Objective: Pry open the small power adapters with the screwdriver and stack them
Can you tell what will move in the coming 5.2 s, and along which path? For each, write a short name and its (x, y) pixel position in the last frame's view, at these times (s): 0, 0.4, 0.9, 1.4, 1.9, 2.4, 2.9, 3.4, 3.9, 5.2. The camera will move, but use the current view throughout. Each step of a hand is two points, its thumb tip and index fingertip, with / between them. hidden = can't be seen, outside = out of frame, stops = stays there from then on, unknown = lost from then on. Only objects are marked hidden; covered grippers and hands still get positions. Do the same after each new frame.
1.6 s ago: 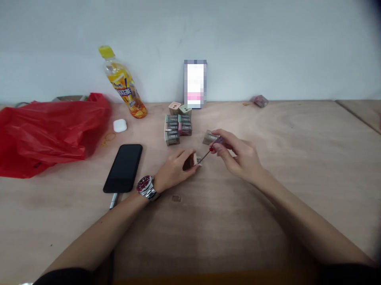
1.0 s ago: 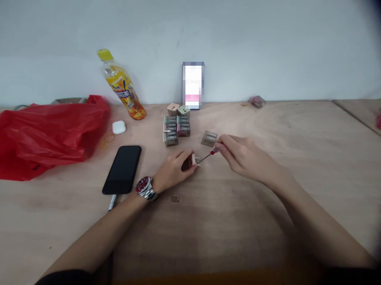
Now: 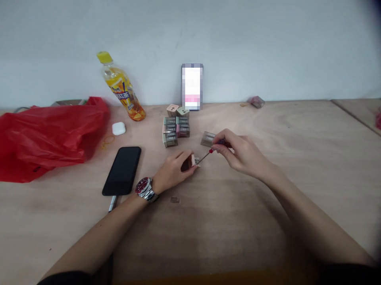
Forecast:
right hand: (215, 146)/(214, 145) (218, 145)/(217, 149) (217, 147)/(216, 149) (217, 150)/(219, 152) (217, 150)/(217, 151) (215, 151)/(216, 151) (210, 151)/(228, 157) (213, 147)/(225, 156) (213, 149)/(223, 156) (206, 164)/(213, 169)

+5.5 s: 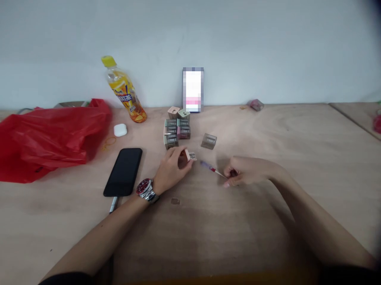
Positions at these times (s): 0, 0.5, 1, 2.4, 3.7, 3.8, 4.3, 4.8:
screwdriver with purple and red handle: (215, 171) (201, 177) stops
pink adapter body: (190, 155) (190, 153) (190, 153) (189, 149) (179, 142) stops
smoky transparent adapter cover: (209, 141) (207, 139) (204, 150) (197, 149) (185, 142) stops
pale green adapter body: (184, 112) (184, 112) (184, 112) (184, 112) (183, 111) (189, 106) (203, 155) (196, 162)
smoky transparent adapter cover: (184, 118) (184, 118) (184, 118) (184, 118) (183, 117) (186, 122) (207, 160) (204, 163)
left hand: (192, 161)/(189, 149) (192, 161)/(188, 146) (192, 160)/(188, 145) (183, 151)/(179, 140) (164, 142)/(162, 138) (164, 143)/(163, 139) (193, 167)/(190, 173) (196, 168)/(192, 161)
right hand: (222, 186)/(239, 182) (206, 148)/(210, 133) (211, 154)/(206, 141) (202, 154)/(195, 143) (181, 114)/(186, 108) (187, 110)/(191, 103) (203, 165)/(202, 145) (204, 170)/(201, 159)

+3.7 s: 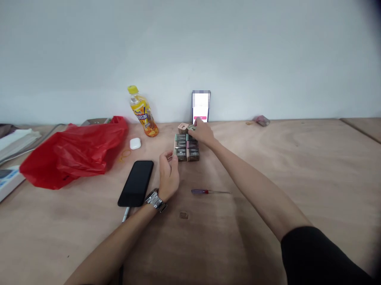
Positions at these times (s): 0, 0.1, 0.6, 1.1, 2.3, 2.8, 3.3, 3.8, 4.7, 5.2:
pale green adapter body: (192, 127) (198, 123) (211, 169) (204, 176) (203, 171) (202, 172) (203, 173) (197, 171) (195, 170) (193, 167)
smoky transparent adapter cover: (192, 132) (195, 137) (215, 174) (212, 177) (209, 171) (208, 170) (210, 172) (216, 165) (219, 162) (218, 163)
left hand: (174, 156)/(173, 152) (175, 157)/(173, 152) (202, 181)/(198, 187) (204, 182)/(201, 175) (203, 179)/(201, 161) (202, 179)/(203, 164) (203, 181)/(206, 167) (198, 176)/(199, 162) (196, 175)/(196, 162) (191, 173)/(191, 161)
right hand: (191, 130)/(194, 124) (196, 126)/(199, 120) (211, 179)/(210, 159) (212, 184)/(209, 173) (210, 181)/(205, 162) (212, 180)/(208, 167) (212, 178)/(204, 167) (216, 173)/(210, 157) (221, 168)/(222, 158) (206, 130)/(202, 121)

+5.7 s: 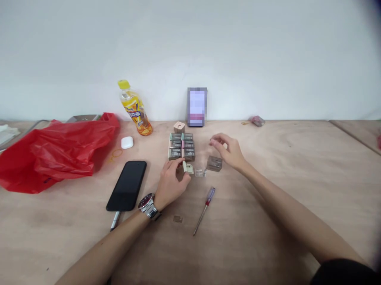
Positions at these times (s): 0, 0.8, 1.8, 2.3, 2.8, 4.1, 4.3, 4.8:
screwdriver with purple and red handle: (206, 207) (206, 207) (206, 207) (206, 207) (206, 207) (211, 175) (218, 187) (225, 188)
pale green adapter body: (188, 168) (191, 172) (180, 163) (179, 163) (179, 169) (179, 166) (182, 167) (183, 169)
smoky transparent adapter cover: (214, 164) (219, 161) (222, 163) (218, 165) (220, 155) stops
left hand: (185, 173)/(186, 160) (189, 178)/(197, 162) (180, 161)/(182, 159) (181, 162)/(180, 157) (182, 172)/(183, 164) (180, 169)/(181, 161) (183, 170)/(184, 161) (183, 171)/(184, 161)
right hand: (213, 141)/(210, 141) (224, 167)/(218, 152) (230, 158)/(222, 156) (220, 170)/(218, 159) (221, 172)/(216, 165) (215, 177)/(217, 180) (223, 187)/(224, 191) (230, 187)/(229, 190)

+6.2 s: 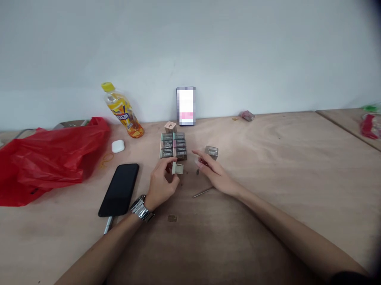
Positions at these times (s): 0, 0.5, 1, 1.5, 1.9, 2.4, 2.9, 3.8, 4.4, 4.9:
pale green adapter body: (177, 169) (180, 168) (182, 168) (182, 169) (182, 169) (183, 169) (184, 172) (187, 172) (181, 168) (182, 168)
small clear plastic insert: (198, 163) (193, 167) (191, 167) (190, 169) (190, 169) (189, 169) (190, 172) (191, 173) (184, 168) (185, 168)
left hand: (175, 174)/(177, 160) (180, 176)/(179, 161) (183, 177)/(181, 161) (182, 176)/(182, 161) (183, 175)/(182, 160) (185, 175)/(184, 161) (186, 177)/(186, 163) (187, 178)/(188, 163) (182, 173)/(182, 159) (183, 173)/(182, 159)
right hand: (198, 163)/(191, 154) (194, 174)/(198, 164) (191, 173)/(190, 163) (192, 174)/(189, 165) (192, 175)/(189, 166) (192, 175)/(189, 168) (192, 177)/(189, 169) (196, 169)/(195, 162) (203, 171)/(198, 174) (205, 171)/(200, 174)

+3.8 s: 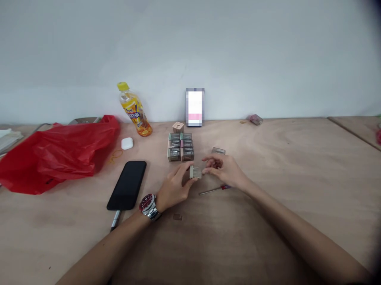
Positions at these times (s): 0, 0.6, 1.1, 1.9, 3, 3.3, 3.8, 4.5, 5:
pale green adapter body: (194, 172) (188, 168) (188, 168) (188, 167) (192, 171) (193, 171) stops
small clear plastic insert: (198, 173) (190, 168) (191, 168) (191, 168) (195, 171) (196, 172) stops
left hand: (193, 178)/(195, 163) (188, 172)/(189, 159) (189, 172)/(188, 159) (190, 172)/(188, 159) (194, 177)/(193, 161) (194, 178)/(194, 163) stops
right hand: (202, 170)/(202, 163) (209, 172)/(204, 174) (211, 172)/(205, 175) (209, 171)/(208, 172) (203, 170)/(206, 171) (202, 170)/(206, 168) (200, 172)/(206, 167) (197, 171)/(199, 169) (197, 170)/(199, 171)

